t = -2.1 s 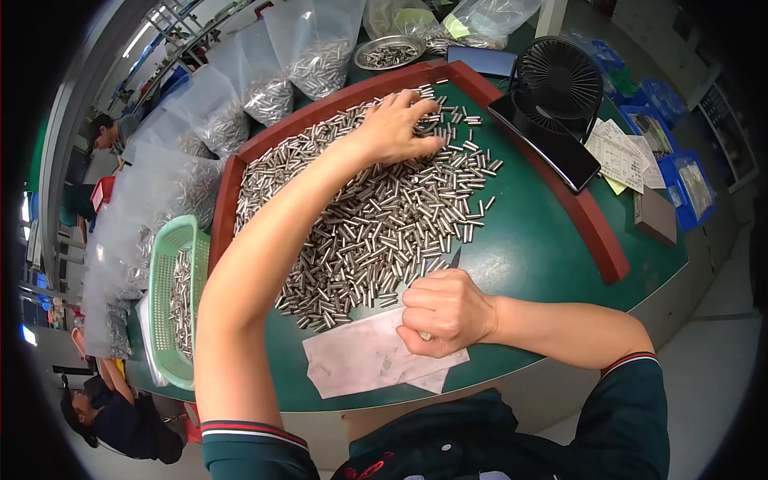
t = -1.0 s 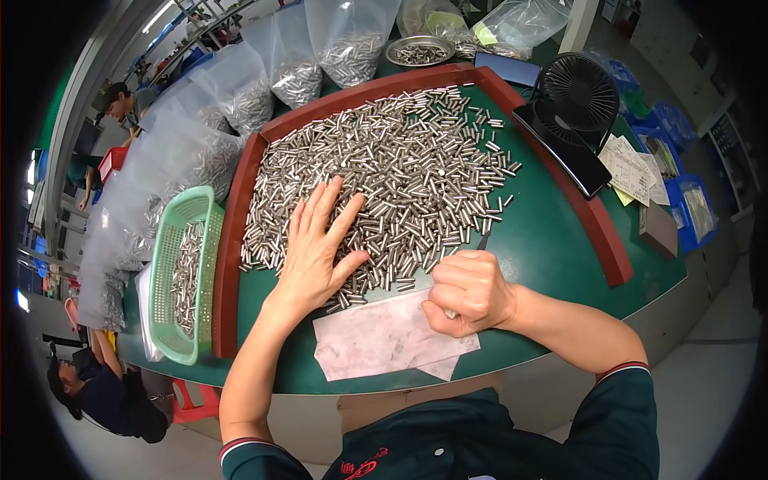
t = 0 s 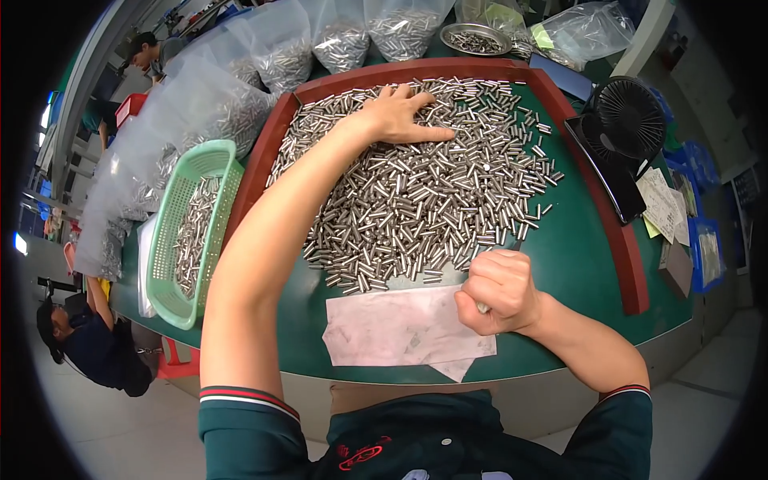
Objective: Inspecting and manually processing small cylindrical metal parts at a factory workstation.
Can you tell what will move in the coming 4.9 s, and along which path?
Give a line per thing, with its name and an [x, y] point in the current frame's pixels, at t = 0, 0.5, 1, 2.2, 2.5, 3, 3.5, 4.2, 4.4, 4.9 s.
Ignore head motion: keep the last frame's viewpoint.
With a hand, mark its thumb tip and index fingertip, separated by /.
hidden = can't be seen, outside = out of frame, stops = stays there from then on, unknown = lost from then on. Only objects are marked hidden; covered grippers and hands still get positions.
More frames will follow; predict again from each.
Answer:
metal scraper tool with dark blade: [490, 298] [492, 296] [523, 266] [532, 256] [527, 258] [516, 276] [500, 249] [494, 261] stops
pile of small metal cylinders: [414, 178] [412, 178] [410, 172] [398, 177] stops
left hand: [446, 135]/[425, 97] [402, 185]/[403, 164] [370, 234]/[366, 185] [233, 187]/[270, 163] [280, 190]/[282, 185] [362, 225]/[359, 222] [357, 221]/[353, 207] [341, 217]/[348, 210] [337, 214]/[349, 207] [333, 209]/[351, 206]
right hand: [461, 293]/[482, 298] [462, 289]/[481, 297] [494, 259]/[511, 267] [499, 264]/[508, 265] [496, 257]/[508, 260] [489, 265]/[501, 271] [474, 222]/[483, 233] [468, 244]/[478, 251] stops

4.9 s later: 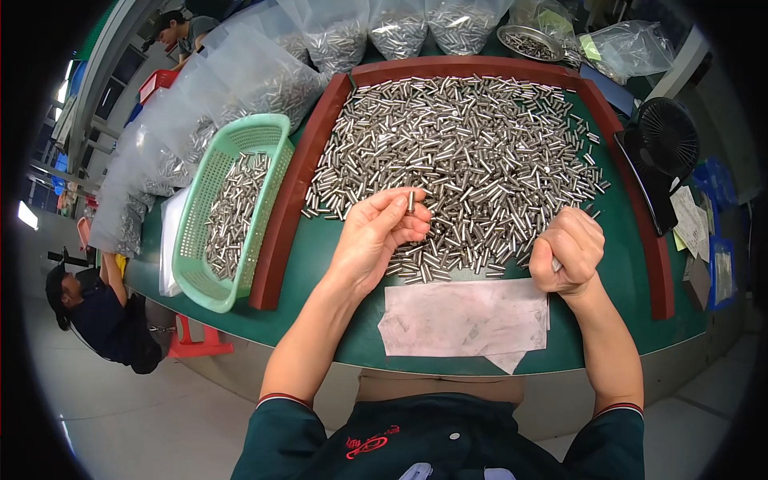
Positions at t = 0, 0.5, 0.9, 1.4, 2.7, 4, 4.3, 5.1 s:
small metal cylinder: [410, 202] [395, 199] hidden hidden hidden hidden hidden hidden
left hand: [402, 196]/[418, 195] [389, 190]/[414, 190] [432, 231]/[429, 219] [403, 200]/[406, 202] [399, 197]/[417, 194] [436, 240]/[438, 234] [441, 242]/[441, 234] [410, 205]/[425, 199]

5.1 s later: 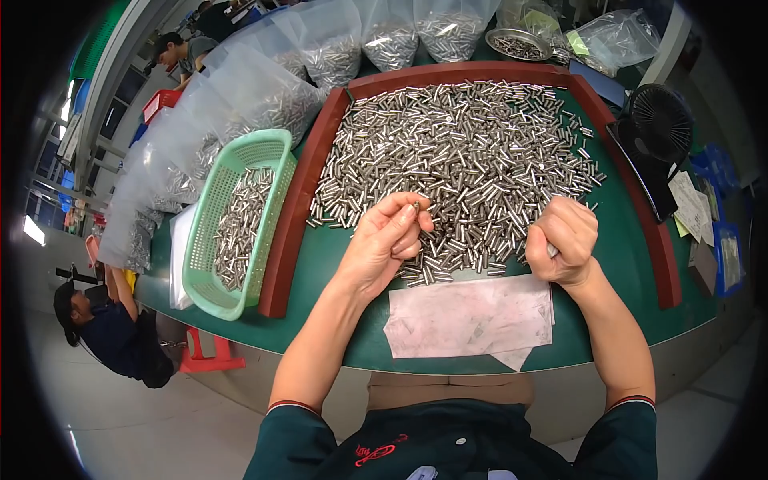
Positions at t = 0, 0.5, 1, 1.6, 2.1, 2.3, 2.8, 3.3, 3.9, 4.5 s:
metal scraper tool with dark blade: [553, 246] [581, 236] hidden hidden hidden hidden [573, 236] [573, 233] stops
small metal cylinder: [416, 206] [437, 226] [403, 207] [397, 199] [387, 228] hidden hidden hidden hidden hidden
small metal cylinder: hidden hidden hidden hidden hidden [424, 229] [410, 212] [403, 212] [387, 222] hidden
left hand: [408, 208]/[422, 202] [429, 228]/[435, 226] [392, 204]/[404, 197] [388, 200]/[395, 195] [393, 211]/[390, 212] [417, 235]/[412, 226] [397, 212]/[405, 207] [396, 207]/[408, 209] [382, 197]/[401, 210] [440, 222]/[431, 217]
right hand: [532, 227]/[543, 235] [556, 210]/[558, 222] [560, 209]/[562, 223] [558, 203]/[561, 219] unknown

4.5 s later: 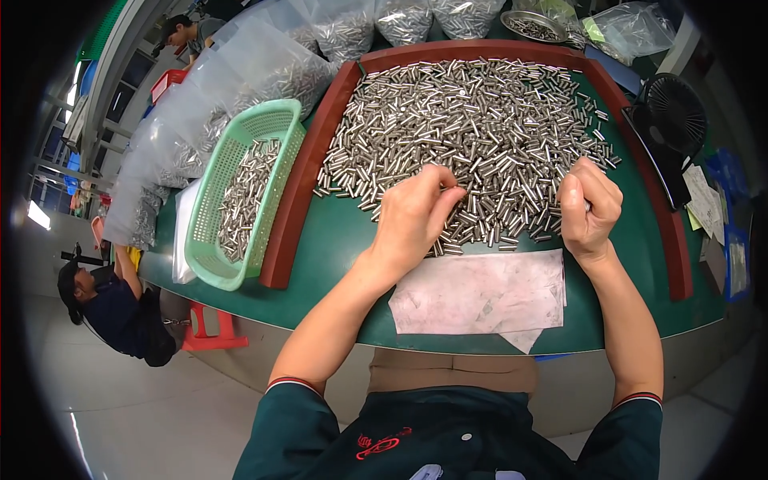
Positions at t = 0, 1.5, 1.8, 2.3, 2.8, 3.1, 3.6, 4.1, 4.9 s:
metal scraper tool with dark blade: [587, 205] [584, 205] [587, 204] [594, 201] [601, 198] [543, 246] [541, 256] [532, 257] [508, 248]
small metal cylinder: hidden hidden [462, 183] [433, 179] [483, 260] [489, 266] [487, 266] [485, 266] [462, 230]
left hand: [451, 193]/[442, 188] [439, 192]/[429, 185] [450, 186]/[441, 181] [424, 179]/[432, 178] [477, 262]/[477, 255] [479, 271]/[473, 269] stops

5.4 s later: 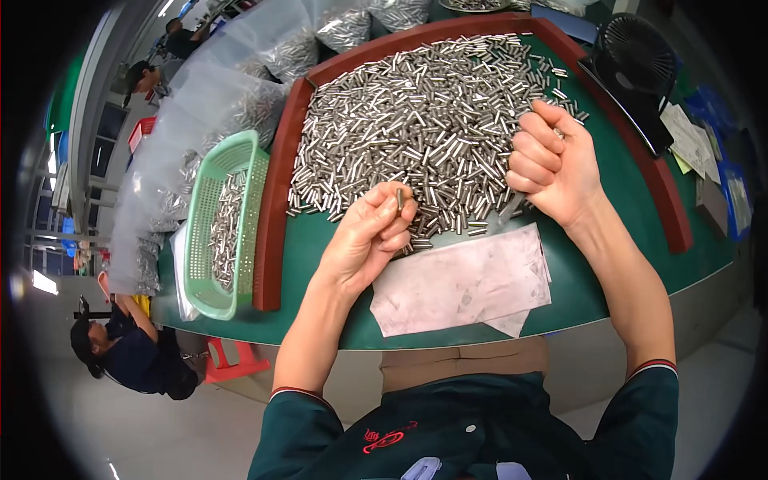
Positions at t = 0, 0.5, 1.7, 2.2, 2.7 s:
metal scraper tool with dark blade: [523, 190] [508, 208] [503, 214] hidden hidden
left hand: [390, 197]/[404, 196] [380, 188]/[401, 181] [356, 153]/[360, 160] [355, 178]/[366, 170] [351, 177]/[364, 168]
right hand: [531, 105]/[560, 152] [502, 129]/[537, 176] [493, 140]/[527, 183] unknown

